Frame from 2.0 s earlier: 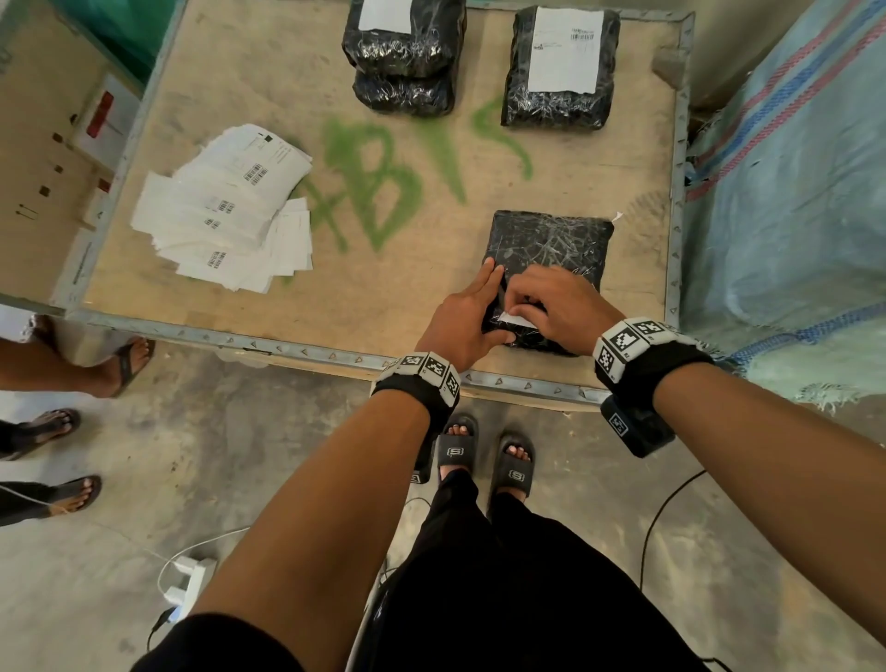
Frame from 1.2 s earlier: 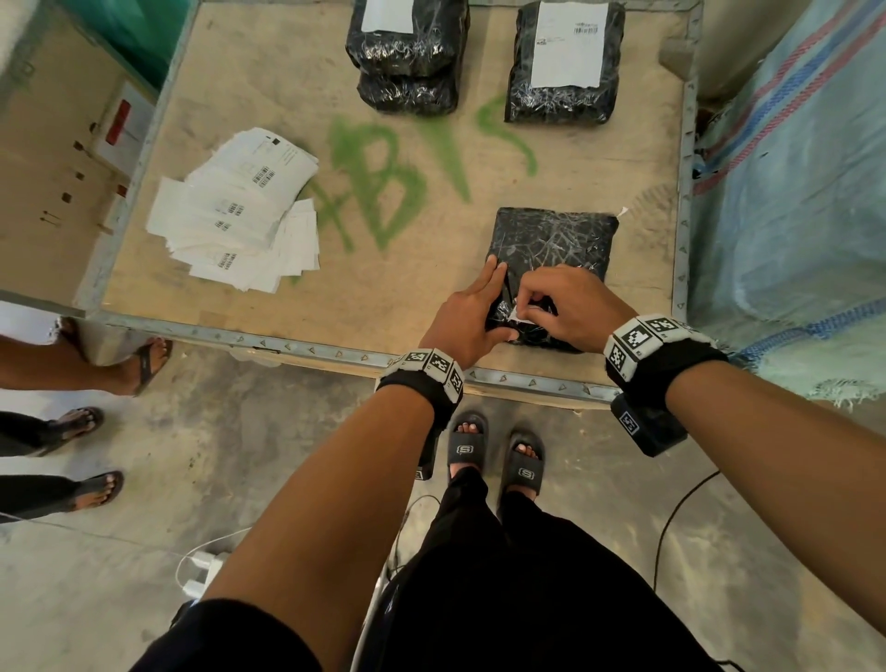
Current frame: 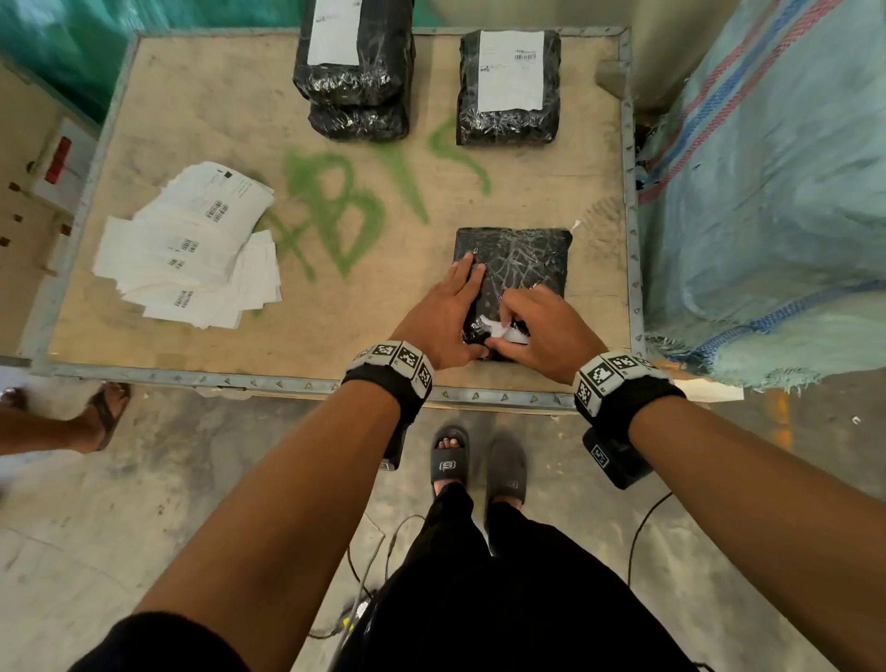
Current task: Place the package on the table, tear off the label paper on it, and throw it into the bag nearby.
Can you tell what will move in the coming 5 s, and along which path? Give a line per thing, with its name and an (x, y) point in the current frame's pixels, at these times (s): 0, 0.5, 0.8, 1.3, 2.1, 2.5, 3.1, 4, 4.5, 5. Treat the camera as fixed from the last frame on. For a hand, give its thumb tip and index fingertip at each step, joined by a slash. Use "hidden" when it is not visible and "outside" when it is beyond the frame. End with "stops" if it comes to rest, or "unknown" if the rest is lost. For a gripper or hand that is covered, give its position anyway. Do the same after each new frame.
white label scrap: (504, 331) (504, 328) (509, 324) (517, 334) (540, 337) (544, 342) (620, 260) hidden hidden hidden
left hand: (488, 350)/(476, 262) (485, 351)/(477, 264) (486, 349)/(478, 264) (483, 347)/(491, 268) stops
right hand: (493, 343)/(509, 326) (501, 338)/(509, 316) (512, 335)/(515, 308) (524, 334)/(516, 332) (553, 336)/(544, 330) (552, 328)/(555, 347) (594, 286)/(625, 260) outside outside outside

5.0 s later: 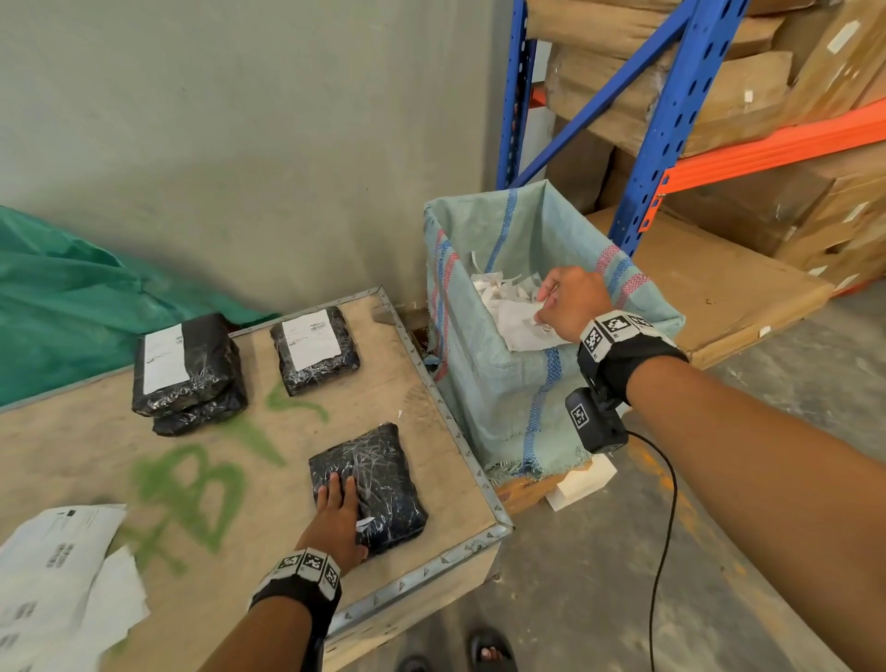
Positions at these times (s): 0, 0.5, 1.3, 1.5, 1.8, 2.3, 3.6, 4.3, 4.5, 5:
left hand: (364, 542)/(343, 472) (364, 542)/(343, 472) (361, 538)/(328, 483) stops
right hand: (542, 315)/(538, 304) (548, 320)/(530, 288) (363, 501)/(357, 503) (355, 518)/(349, 518) (351, 521)/(350, 517) (353, 525)/(344, 518) (358, 526)/(344, 520) (361, 525)/(347, 518) (361, 527)/(353, 521) (360, 524)/(354, 522)

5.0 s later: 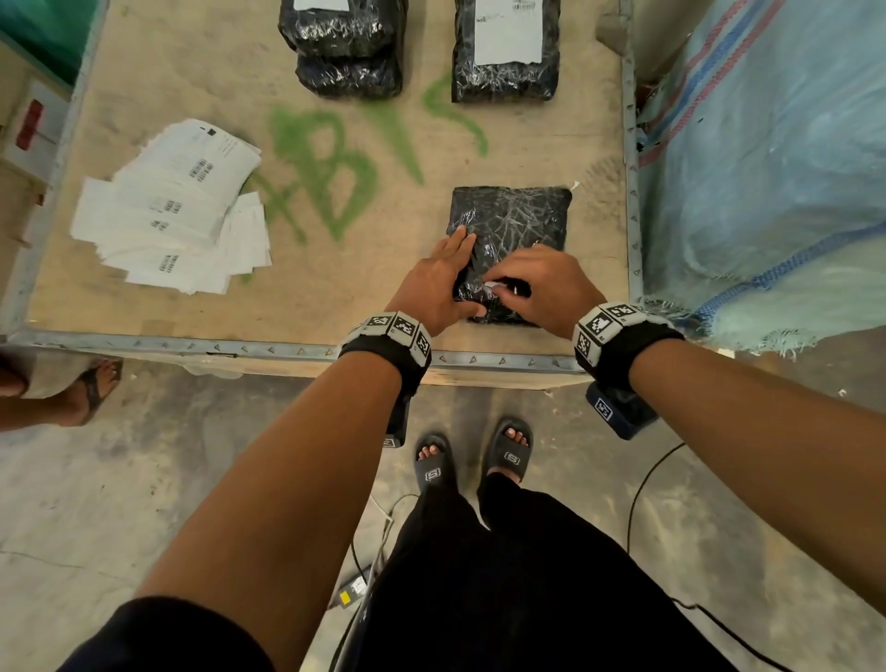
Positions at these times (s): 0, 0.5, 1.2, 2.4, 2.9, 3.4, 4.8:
left hand: (480, 310)/(465, 234) (481, 310)/(477, 234) (482, 310)/(482, 236) (485, 306)/(487, 233) (484, 297)/(489, 224) (488, 294)/(494, 224) (489, 170)/(483, 147)
right hand: (493, 286)/(486, 280) (498, 288)/(504, 286) (506, 281)/(516, 273) (644, 174)/(635, 175) outside outside (654, 66)/(644, 110)

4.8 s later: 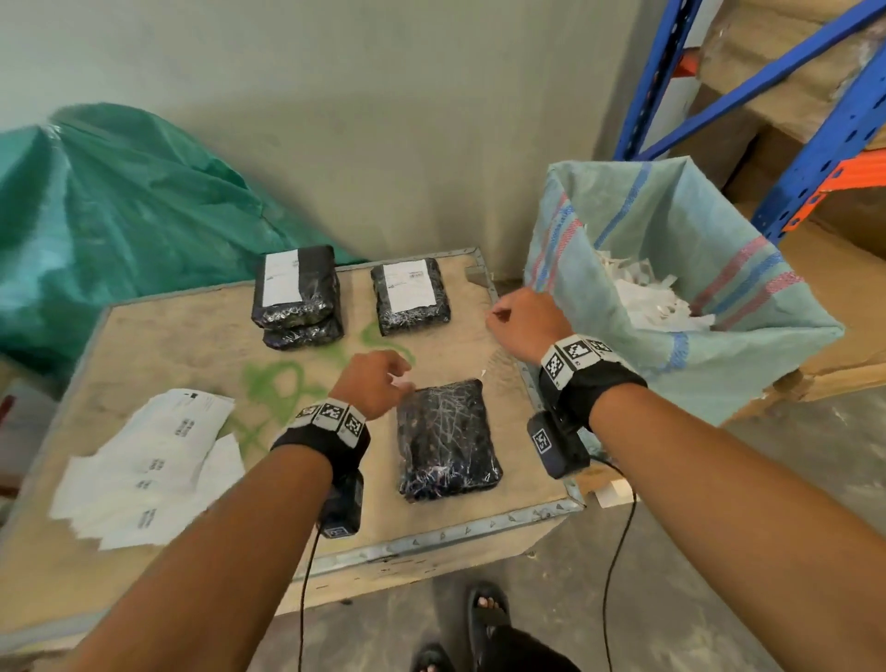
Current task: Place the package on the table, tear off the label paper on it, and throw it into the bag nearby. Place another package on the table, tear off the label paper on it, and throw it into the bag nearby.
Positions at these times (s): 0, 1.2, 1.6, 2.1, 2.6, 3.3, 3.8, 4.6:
black plastic-wrapped package: (410, 295) (408, 289) (418, 298) (442, 399) (446, 418) stops
white shipping label: (408, 285) (407, 284) (417, 291) (441, 389) (446, 408) stops
left hand: (414, 386)/(407, 371) (403, 298)/(382, 273) (412, 305)/(393, 276) (434, 407)/(408, 368) (439, 437)/(404, 378) (443, 443)/(405, 360) stops
right hand: (491, 318)/(494, 339) (427, 293)/(428, 266) (439, 305)/(441, 272) (464, 407)/(467, 364) (468, 409)/(472, 378) (418, 376)/(410, 372) (416, 377)/(413, 371) (429, 370)/(419, 343)

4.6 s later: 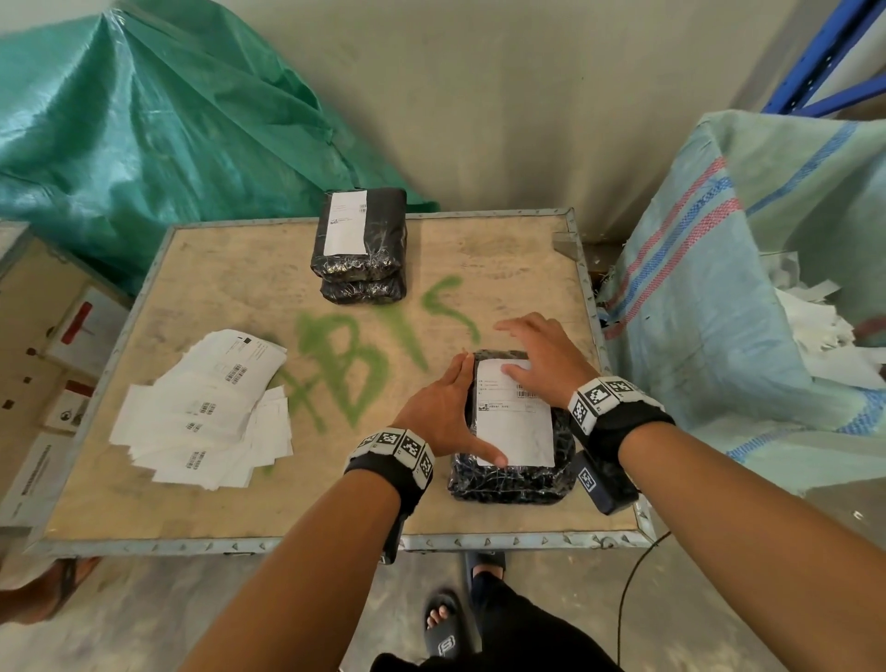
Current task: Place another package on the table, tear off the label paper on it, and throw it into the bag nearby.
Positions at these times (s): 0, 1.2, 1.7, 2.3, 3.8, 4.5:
white shipping label: (514, 413) (515, 421) (516, 427) (516, 429) (512, 441) (508, 444)
left hand: (509, 459)/(471, 349) (514, 457)/(483, 350) (517, 453)/(480, 349) (519, 457)/(483, 359) (509, 479)/(481, 372) (505, 479)/(479, 373)
right hand: (503, 364)/(496, 329) (516, 385)/(519, 386) (515, 380)/(511, 360) (515, 400)/(514, 390) (513, 409)/(509, 411) (520, 436)/(498, 392)

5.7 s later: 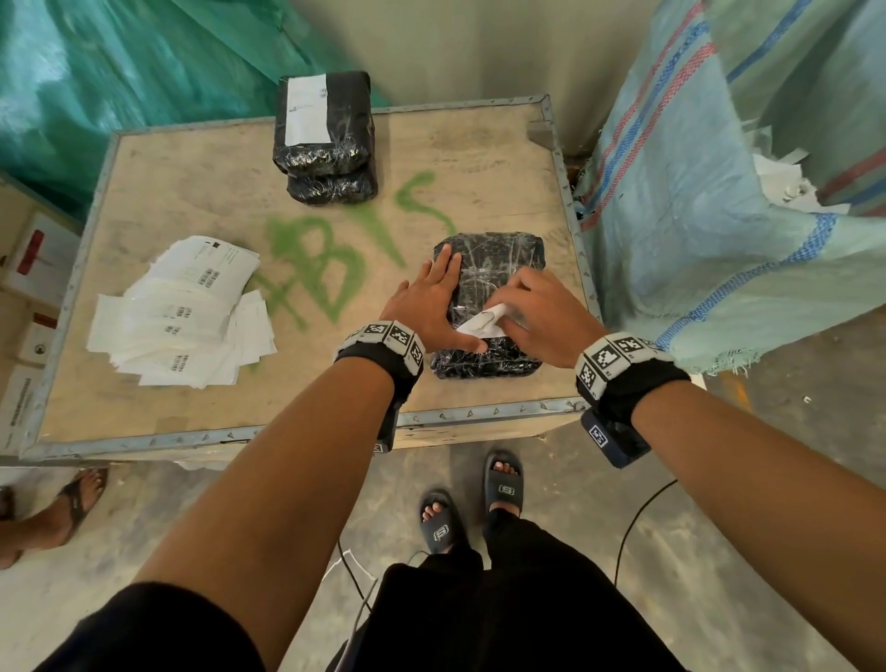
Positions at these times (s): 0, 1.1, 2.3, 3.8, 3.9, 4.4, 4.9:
white shipping label: (485, 321) (491, 324) (511, 298) (547, 255) (545, 258) (540, 269) (534, 280)
left hand: (484, 349)/(457, 255) (483, 355)/(462, 266) (501, 349)/(480, 250) stops
right hand: (496, 320)/(490, 312) (502, 326)/(509, 320) (508, 311)/(521, 307) (542, 270)/(556, 292) (547, 276)/(550, 296) (545, 266)/(554, 295) (543, 303)/(502, 266)

